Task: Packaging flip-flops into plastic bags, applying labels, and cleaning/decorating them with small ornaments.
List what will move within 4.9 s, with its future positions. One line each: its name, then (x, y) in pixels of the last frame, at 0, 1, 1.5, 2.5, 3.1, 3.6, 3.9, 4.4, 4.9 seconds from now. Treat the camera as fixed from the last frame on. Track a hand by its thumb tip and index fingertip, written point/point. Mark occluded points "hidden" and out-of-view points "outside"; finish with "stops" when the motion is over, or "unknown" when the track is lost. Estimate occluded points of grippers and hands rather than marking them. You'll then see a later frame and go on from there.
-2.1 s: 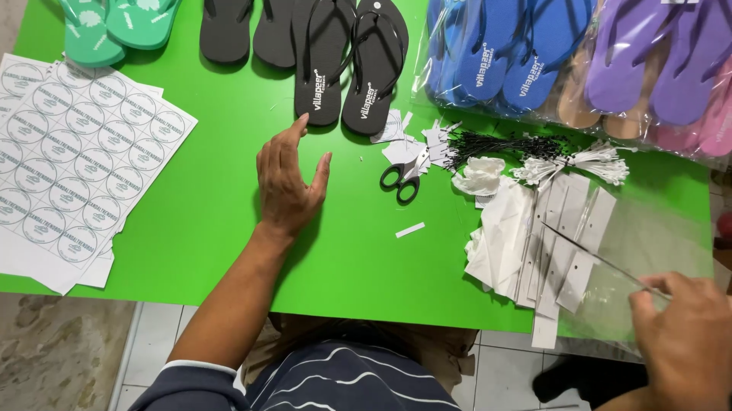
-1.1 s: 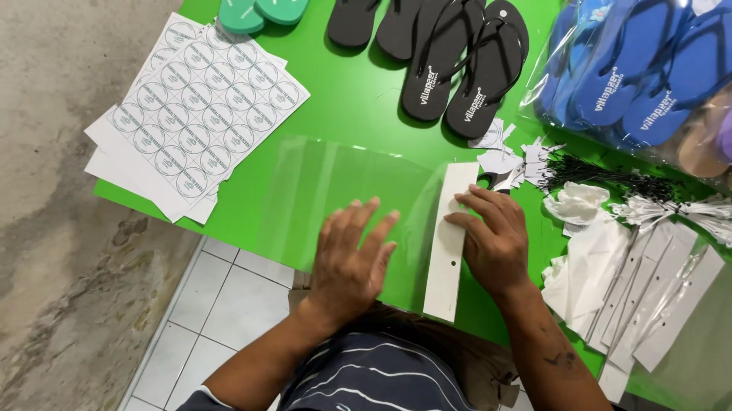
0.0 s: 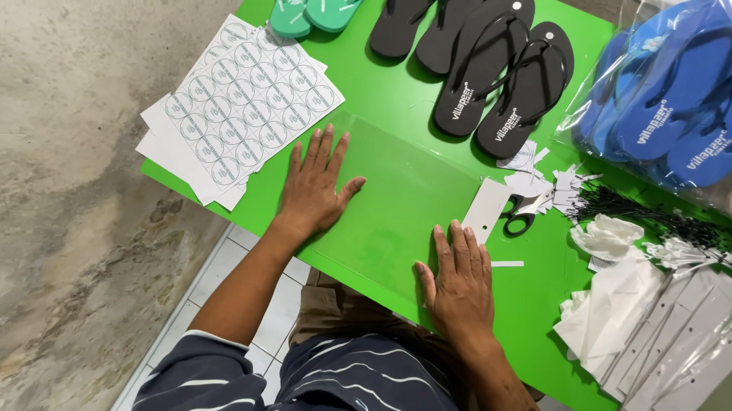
clear plastic bag with white header: (395, 208) (377, 207) stops
pair of black Villapeer flip-flops: (503, 75) (503, 75) (501, 72) (502, 197) (494, 208) (462, 324) (485, 292) (519, 264) (517, 253)
left hand: (367, 181)/(346, 138) (454, 113)/(428, 98) (464, 115)/(438, 96) (466, 255)/(459, 246) (457, 272)/(437, 269) (391, 340)/(390, 315) (411, 282)/(409, 259) (467, 215)/(464, 209) (471, 203)/(466, 203)
right hand: (415, 266)/(436, 231) (507, 157)/(518, 152) (503, 120)/(530, 135) (495, 271)/(515, 258) (486, 283)/(502, 268) (546, 288)/(536, 255) (569, 296)/(569, 288) (608, 280)/(640, 261) (557, 282)/(635, 241)

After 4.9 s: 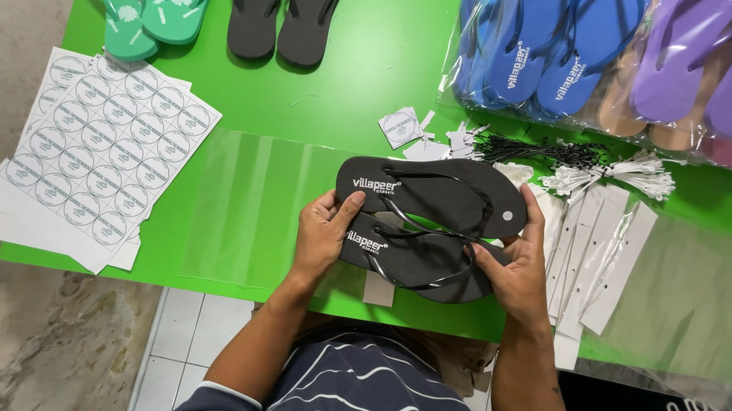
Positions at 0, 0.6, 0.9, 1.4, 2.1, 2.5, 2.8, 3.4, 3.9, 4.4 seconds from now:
clear plastic bag with white header: (292, 213) (292, 213) (292, 213) (295, 214) (290, 216) (304, 225) (321, 211) (331, 182) (331, 177) (324, 183)
pair of black Villapeer flip-flops: (429, 228) (480, 239) (511, 252) (526, 248) (476, 262) (485, 255) (422, 248) (411, 236) (400, 223) (391, 219)
left hand: (372, 192)/(371, 192) (374, 193)/(385, 184) (415, 238)/(383, 186) (405, 231)/(380, 191) (384, 231)/(378, 190) (387, 241)/(399, 195) (412, 232)/(425, 187) (368, 271)/(369, 229) (361, 287)/(373, 259) (410, 244)/(404, 197)
right hand: (471, 244)/(528, 186) (522, 268)/(584, 214) (574, 278)/(602, 250) (591, 269)/(603, 249) (541, 262)/(560, 222) (551, 255)/(589, 217) (494, 249)/(491, 229) (474, 246)/(464, 238) (443, 257)/(443, 234) (434, 257)/(436, 238)

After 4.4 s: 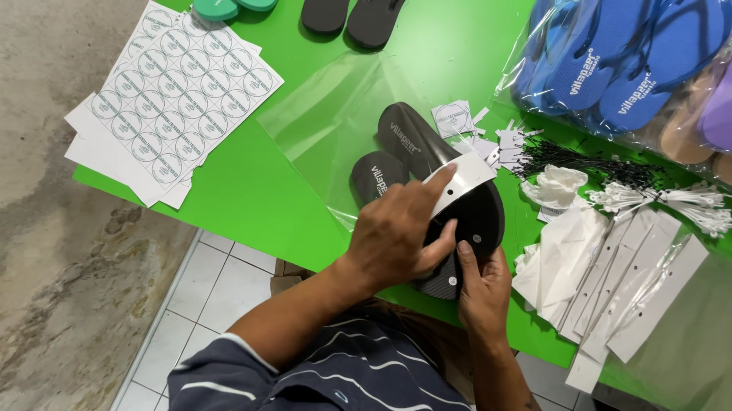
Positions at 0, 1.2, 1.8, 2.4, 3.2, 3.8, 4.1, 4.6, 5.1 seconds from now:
clear plastic bag with white header: (373, 151) (397, 174) (398, 200) (405, 201) (399, 201) (374, 207) stops
pair of black Villapeer flip-flops: (429, 200) (407, 171) (389, 189) (387, 193) (380, 190) (353, 203) stops
left hand: (448, 220)/(452, 169) (430, 276)/(458, 245) (384, 169)/(382, 132) (361, 156)/(358, 125) (314, 154)/(313, 134) (315, 164)/(301, 134) (325, 171)/(308, 131) (329, 180)/(309, 132) (329, 176)/(311, 130)
right hand: (465, 244)/(469, 228) (454, 233)/(452, 219) (445, 225)/(475, 197) (432, 262)/(430, 219) (445, 221)/(464, 199) (413, 249)/(444, 196) (393, 251)/(417, 184) (388, 264)/(419, 183) (433, 256)/(441, 221)

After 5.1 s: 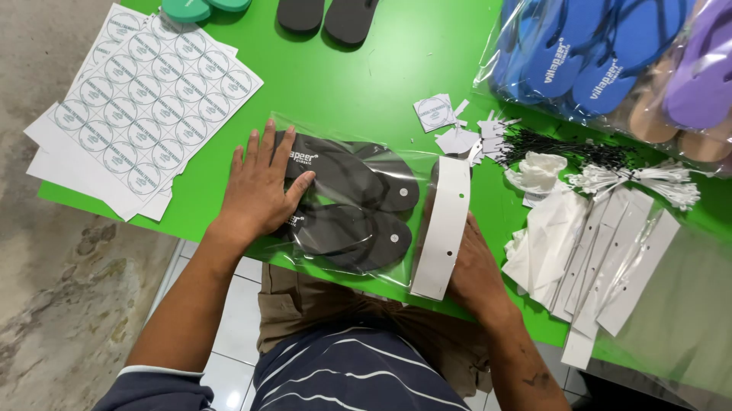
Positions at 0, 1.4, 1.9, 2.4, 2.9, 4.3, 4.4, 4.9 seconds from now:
small square paper logo label: (435, 112) (430, 111) (429, 112) (434, 93) (477, 194) (471, 216) (494, 208) (421, 226)
left hand: (313, 177)/(291, 132) (433, 129)/(434, 93) (431, 128)/(433, 96) (438, 90)/(449, 81) (476, 182)/(482, 139) (463, 194)/(456, 196) (444, 186)/(439, 186) (261, 182)/(250, 158)
right hand: (424, 250)/(429, 215) (447, 266)/(454, 239) (447, 266)/(453, 240) (448, 265)/(454, 241) (518, 229)/(510, 209) (489, 212)/(491, 219) (506, 210)/(505, 221) (448, 232)/(447, 241)

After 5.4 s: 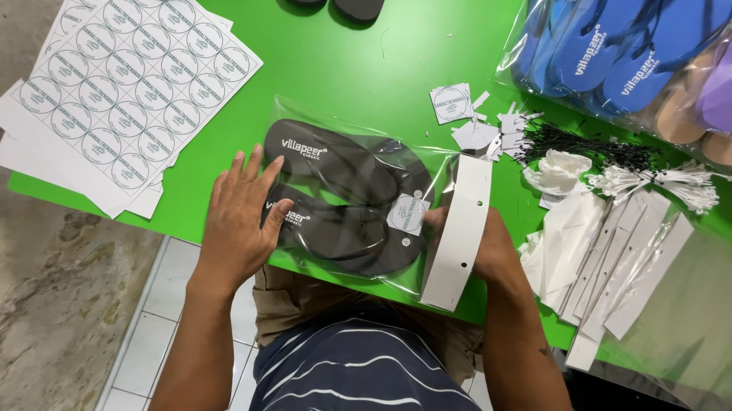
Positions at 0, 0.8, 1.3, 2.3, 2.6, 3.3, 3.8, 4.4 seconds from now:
clear plastic bag with white header: (368, 205) (368, 207) (377, 212) (430, 192) (431, 191) (429, 188) (429, 184) (412, 180)
pair of black Villapeer flip-flops: (343, 200) (343, 200) (343, 200) (426, 207) (428, 206) (425, 203) (425, 203) (408, 203)
small square paper logo label: (408, 213) (411, 215) (411, 215) (431, 161) (432, 165) (431, 154) (427, 148) (414, 136)
left hand: (294, 204)/(283, 161) (352, 176)/(333, 119) (477, 163)/(465, 159) (410, 98)/(408, 95) (413, 95)/(414, 98) (404, 93)/(403, 107) (403, 90)/(395, 85) (440, 66)/(436, 44)
right hand: (430, 213)/(430, 219) (459, 216)/(481, 191) (477, 207)/(483, 188) (514, 132)/(516, 133) (517, 127)/(523, 118) (523, 131)/(516, 128) (516, 131)/(507, 128) (493, 261)/(477, 265)

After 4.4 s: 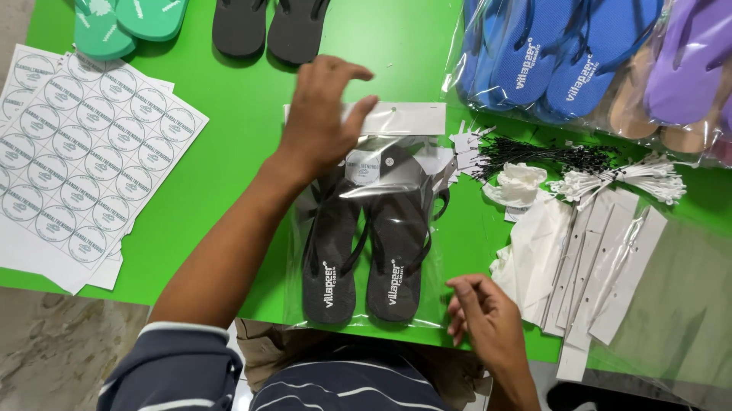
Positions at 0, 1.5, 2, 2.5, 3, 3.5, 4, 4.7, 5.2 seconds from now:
clear plastic bag with white header: (366, 215) (368, 220) (363, 221) (371, 214) (383, 212) (335, 166) (336, 180) (385, 199) (450, 194)
pair of black Villapeer flip-flops: (366, 234) (366, 234) (366, 234) (373, 230) (384, 232) (352, 189) (353, 199) (393, 215) (454, 215)
small square paper logo label: (364, 167) (364, 167) (364, 167) (372, 165) (380, 166) (316, 122) (319, 132) (375, 137) (446, 135)
left hand: (375, 101)/(369, 80) (306, 120)/(298, 140) (297, 128)/(295, 151) (304, 138)/(302, 144) (334, 134)/(340, 148) (254, 111)/(267, 137) (256, 124)/(271, 138) (319, 121)/(330, 137) (320, 49)/outside
right hand: (461, 284)/(448, 289) (300, 323)/(282, 323) (314, 367)/(302, 367) (443, 125)/(456, 125) (463, 108)/(465, 111) (477, 213)/(429, 211) (371, 279)/(370, 274) (400, 280)/(401, 264) (440, 283)/(440, 264)

